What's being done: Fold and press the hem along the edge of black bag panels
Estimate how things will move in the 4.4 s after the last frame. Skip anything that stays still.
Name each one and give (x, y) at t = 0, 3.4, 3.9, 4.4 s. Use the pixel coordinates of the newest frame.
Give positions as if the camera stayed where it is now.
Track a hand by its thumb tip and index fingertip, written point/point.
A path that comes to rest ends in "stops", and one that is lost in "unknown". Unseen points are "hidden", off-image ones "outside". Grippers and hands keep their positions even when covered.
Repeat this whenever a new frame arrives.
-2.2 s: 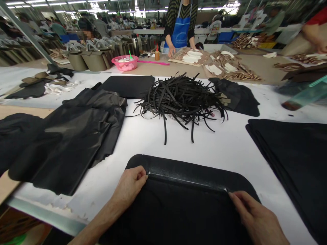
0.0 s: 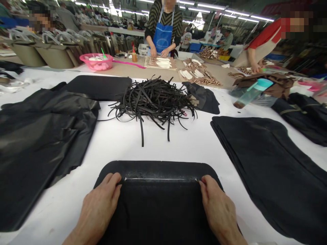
thin black strip: hidden hidden (163, 184) (162, 174)

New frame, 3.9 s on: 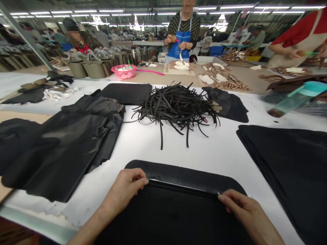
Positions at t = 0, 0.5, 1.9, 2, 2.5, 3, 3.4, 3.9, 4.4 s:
thin black strip: (183, 190) (181, 180) (180, 180) (179, 179) (179, 180) (182, 181) (182, 180) (180, 179) (178, 178)
left hand: (147, 179)/(145, 185) (144, 172)/(143, 176) (139, 174)/(141, 175) (140, 173)/(141, 174) (141, 179)/(150, 176) (139, 188)/(154, 177) (136, 187)/(154, 177) (146, 183)/(160, 174) (166, 189)/(179, 179)
right hand: (219, 194)/(226, 209) (216, 187)/(219, 197) (216, 183)/(222, 196) (216, 183)/(223, 196) (221, 185)/(223, 194) (221, 187)/(223, 195) (221, 188)/(226, 194) (213, 190)/(202, 182) (193, 195)/(181, 180)

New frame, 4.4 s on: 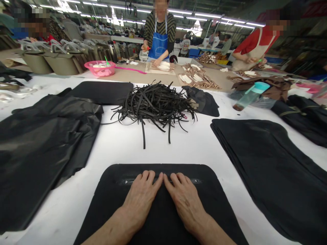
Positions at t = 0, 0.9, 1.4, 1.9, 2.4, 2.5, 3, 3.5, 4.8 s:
left hand: (149, 187)/(162, 175) (109, 186)/(124, 174) (154, 217)/(168, 203) (148, 212)/(162, 200) (173, 187)/(179, 186) (173, 187)/(179, 189) (171, 189)/(175, 191) (130, 185)/(137, 186) (141, 197)/(150, 188)
right hand: (175, 188)/(165, 176) (207, 185)/(196, 176) (168, 171)/(164, 166) (174, 159)/(174, 165) (172, 164)/(174, 170) (177, 163)/(173, 161) (191, 190)/(182, 187) (181, 191)/(176, 195) (163, 195)/(157, 188)

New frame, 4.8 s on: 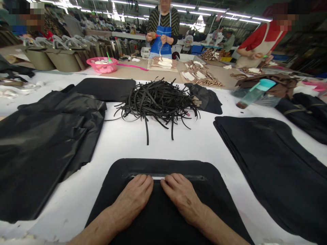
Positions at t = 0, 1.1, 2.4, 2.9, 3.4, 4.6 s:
black bag panel with a slit: (165, 203) (161, 200) (162, 203) (162, 201) (162, 199) (174, 205)
left hand: (145, 191)/(153, 182) (150, 195)/(160, 184) (126, 198)/(137, 185) (115, 179)/(124, 174) (123, 194)/(129, 176) (138, 198)/(156, 187)
right hand: (166, 189)/(160, 182) (199, 188)/(190, 182) (213, 193)/(199, 180) (205, 188)/(199, 178) (143, 192)/(134, 185) (158, 194)/(155, 184)

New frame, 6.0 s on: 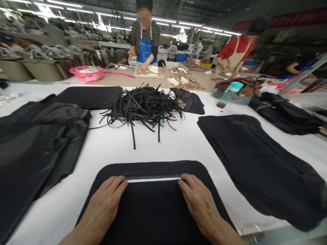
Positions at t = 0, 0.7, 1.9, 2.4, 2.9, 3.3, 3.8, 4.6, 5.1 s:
black bag panel with a slit: (152, 206) (152, 200) (148, 198) (149, 199) (149, 200) (149, 200) (150, 200) (150, 199) (150, 196)
left hand: (117, 190)/(128, 183) (128, 181)/(132, 182) (121, 175)/(123, 179) (122, 172)/(124, 177) (120, 172)/(123, 177) (129, 178)/(145, 171) (119, 183)/(132, 176) (139, 185)/(152, 175) (142, 185)/(151, 174)
right hand: (186, 186)/(178, 186) (145, 180)/(142, 182) (157, 174)/(156, 179) (158, 171)/(156, 176) (159, 170)/(157, 174) (159, 170)/(157, 173) (158, 169)/(158, 174) (159, 175)/(154, 171) (177, 171)/(178, 175)

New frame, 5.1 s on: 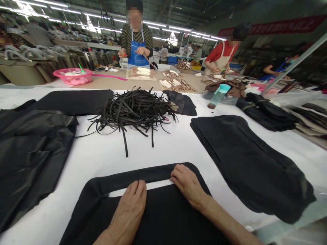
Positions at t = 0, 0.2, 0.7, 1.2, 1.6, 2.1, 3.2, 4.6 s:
black bag panel with a slit: (144, 208) (144, 208) (145, 208) (146, 206) (146, 204) (146, 205) (141, 214) (144, 217)
left hand: (135, 196)/(145, 183) (136, 197)/(147, 182) (146, 193)/(158, 180) (151, 187)/(171, 178) (152, 186)/(171, 178) (151, 187)/(171, 178) (120, 219)/(125, 202) (119, 223)/(125, 199)
right hand: (172, 177)/(173, 181) (173, 175)/(173, 180) (175, 172)/(173, 176) (179, 176)/(181, 175) (176, 178)/(178, 177) (185, 173)/(186, 173) (134, 190)/(134, 195) (145, 196)/(138, 186)

